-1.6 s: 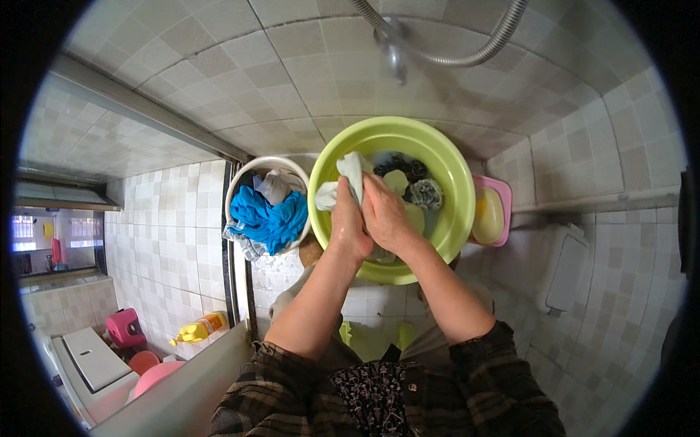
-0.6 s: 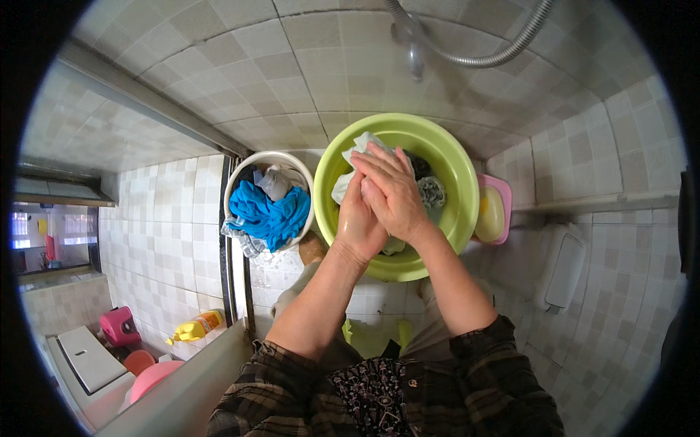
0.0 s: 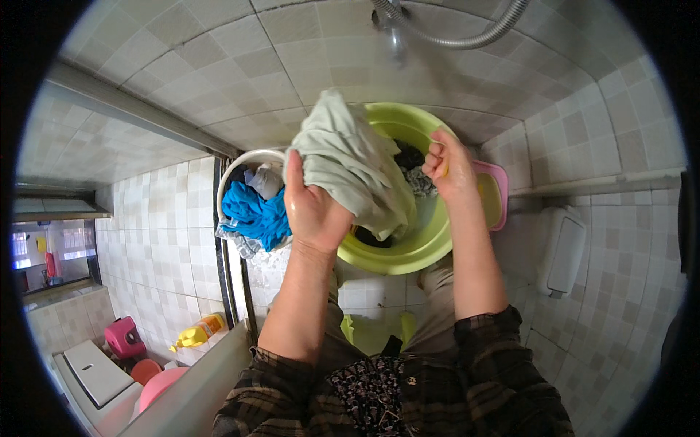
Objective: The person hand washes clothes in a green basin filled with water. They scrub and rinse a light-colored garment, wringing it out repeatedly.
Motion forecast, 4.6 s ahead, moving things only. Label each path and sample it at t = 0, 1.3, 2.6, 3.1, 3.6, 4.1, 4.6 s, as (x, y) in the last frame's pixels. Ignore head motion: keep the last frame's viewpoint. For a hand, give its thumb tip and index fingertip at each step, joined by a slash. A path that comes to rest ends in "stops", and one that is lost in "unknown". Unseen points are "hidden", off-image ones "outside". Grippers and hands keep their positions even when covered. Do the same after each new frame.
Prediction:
pale green garment: (352, 166) (341, 180) (377, 202) (357, 193) (335, 174) (350, 162) (383, 184)
left hand: (296, 153)/(335, 128) (346, 162)/(371, 152) (375, 178)/(392, 171) (334, 166)/(357, 150) (295, 159)/(322, 139) (311, 149)/(338, 129) (351, 149)/(384, 145)
right hand: (431, 134)/(421, 137) (366, 155)/(363, 140) (420, 140)/(401, 141) (407, 140)/(389, 150) (392, 186)/(392, 185) (411, 162)/(408, 162) (385, 143)/(375, 140)

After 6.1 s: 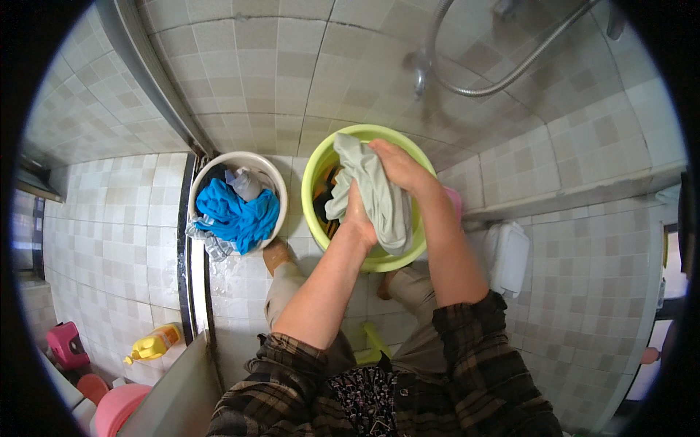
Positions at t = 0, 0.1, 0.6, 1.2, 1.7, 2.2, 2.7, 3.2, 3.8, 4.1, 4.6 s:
pale green garment: (372, 191) (376, 189) (382, 212) (371, 187) (370, 188) (377, 198) (363, 189) (352, 190) (393, 182) (366, 192) (371, 206)
small yellow soap bar: hidden hidden (366, 168) (462, 160) (430, 186) (424, 192) (418, 197) (422, 211) hidden hidden hidden
left hand: (364, 163)/(390, 163) (373, 164)/(397, 167) (375, 168)/(401, 171) (345, 160)/(377, 149) (349, 162)/(378, 155) (364, 184)/(389, 174) (333, 153)/(363, 139) unknown
right hand: (373, 150)/(364, 148) (389, 149)/(376, 149) (357, 166)/(355, 163) (434, 153)/(435, 134) (412, 183)/(405, 166) (405, 159)/(377, 160) (414, 174)/(401, 178) (416, 179)/(411, 182) (365, 216)/(365, 204) (370, 187)/(365, 172) (398, 164)/(386, 158)

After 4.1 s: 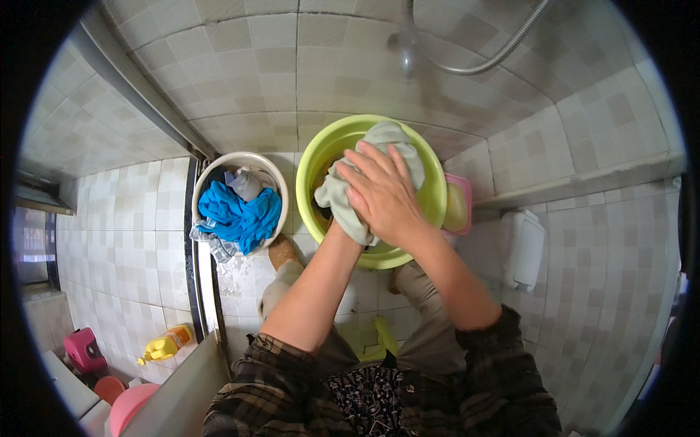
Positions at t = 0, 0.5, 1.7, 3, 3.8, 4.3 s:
pale green garment: (366, 186) (374, 200) (389, 178) (359, 199) (389, 175) (394, 170)
small yellow soap bar: hidden hidden (470, 206) hidden hidden (390, 208)
left hand: (372, 165)/(387, 151) (374, 159)/(383, 151) (367, 155)/(381, 158) (349, 160)/(365, 149) (352, 141)/(384, 141) (371, 152)/(397, 158)
right hand: (367, 181)/(362, 165) (401, 154)/(389, 148) (438, 198)/(444, 193) (353, 168)/(342, 162) (420, 187)/(414, 177) (373, 211)/(372, 196)

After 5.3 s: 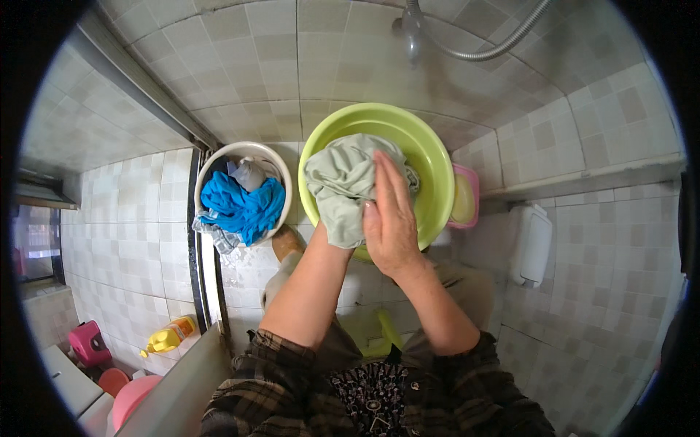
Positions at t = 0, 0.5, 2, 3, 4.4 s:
pale green garment: (348, 184) (374, 208) (391, 191) (370, 200) (379, 164)
left hand: (343, 170)/(366, 152) (392, 177)/(397, 166) (389, 184)/(386, 176) (355, 178)/(370, 166) (314, 136)/(331, 136)
right hand: (372, 197)/(381, 157) (361, 151)/(360, 166) (415, 178)/(410, 159) (389, 164)/(378, 151) (468, 134)/(457, 127)

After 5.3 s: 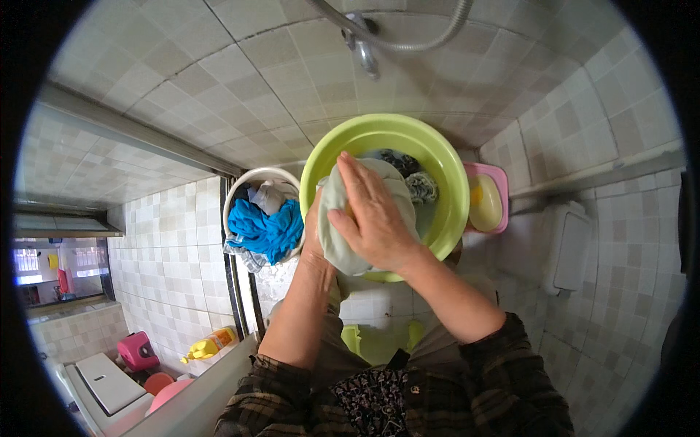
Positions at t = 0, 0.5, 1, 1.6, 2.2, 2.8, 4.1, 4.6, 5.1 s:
pale green garment: (350, 215) (342, 220) (338, 211) (366, 177) (360, 223) (356, 225) (367, 234) (357, 206) (360, 186)
small yellow soap bar: hidden hidden (391, 182) (332, 221) hidden hidden hidden (443, 158) hidden
left hand: (325, 181)/(343, 169) (299, 192)/(314, 175) (296, 186)/(314, 170) (327, 183)/(354, 170) (342, 180)/(361, 168) (332, 209)/(341, 196) (372, 204)/(378, 199) (327, 191)/(341, 173) (329, 170)/(342, 165)
right hand: (334, 203)/(341, 163) (363, 175)/(359, 181) (376, 191)/(374, 194) (315, 228)/(330, 223) (354, 180)/(348, 160) (388, 156)/(374, 158) (374, 177)/(352, 169) (441, 136)/(431, 140) (427, 142)/(420, 139)

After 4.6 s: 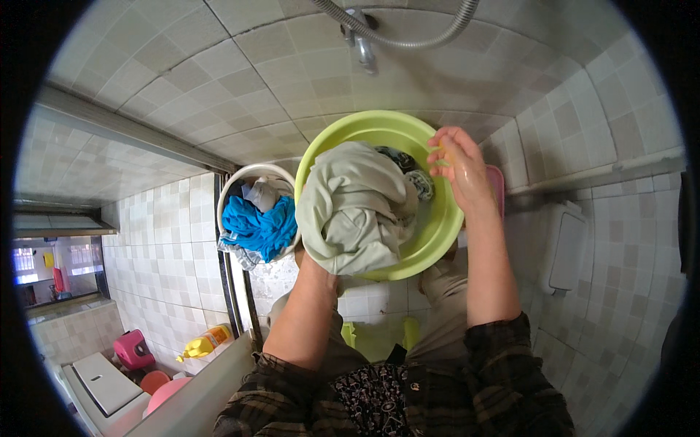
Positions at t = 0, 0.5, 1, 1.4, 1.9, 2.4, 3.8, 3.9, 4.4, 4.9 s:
pale green garment: (355, 208) (358, 186) (373, 198) (339, 194) (371, 218) (366, 191) (366, 198) (365, 198) (371, 205) (354, 194)
small yellow soap bar: (443, 160) hidden hidden hidden hidden hidden (393, 215) (387, 220) hidden hidden
left hand: (325, 192)/(339, 173) (327, 170)/(340, 165) (329, 181)/(350, 180) (318, 173)/(347, 168) (376, 201)/(379, 195) (399, 225)/(391, 209) (354, 185)/(373, 189) (347, 181)/(368, 180) (348, 179)/(369, 177) (324, 181)/(352, 178)
right hand: (441, 138)/(431, 141) (426, 142)/(419, 139) (377, 174)/(364, 169) (367, 204)/(348, 179) (372, 161)/(354, 174) (392, 174)/(385, 180) (386, 156)/(382, 158) (393, 155)/(389, 143) (378, 164)/(376, 153) (364, 204)/(367, 190)

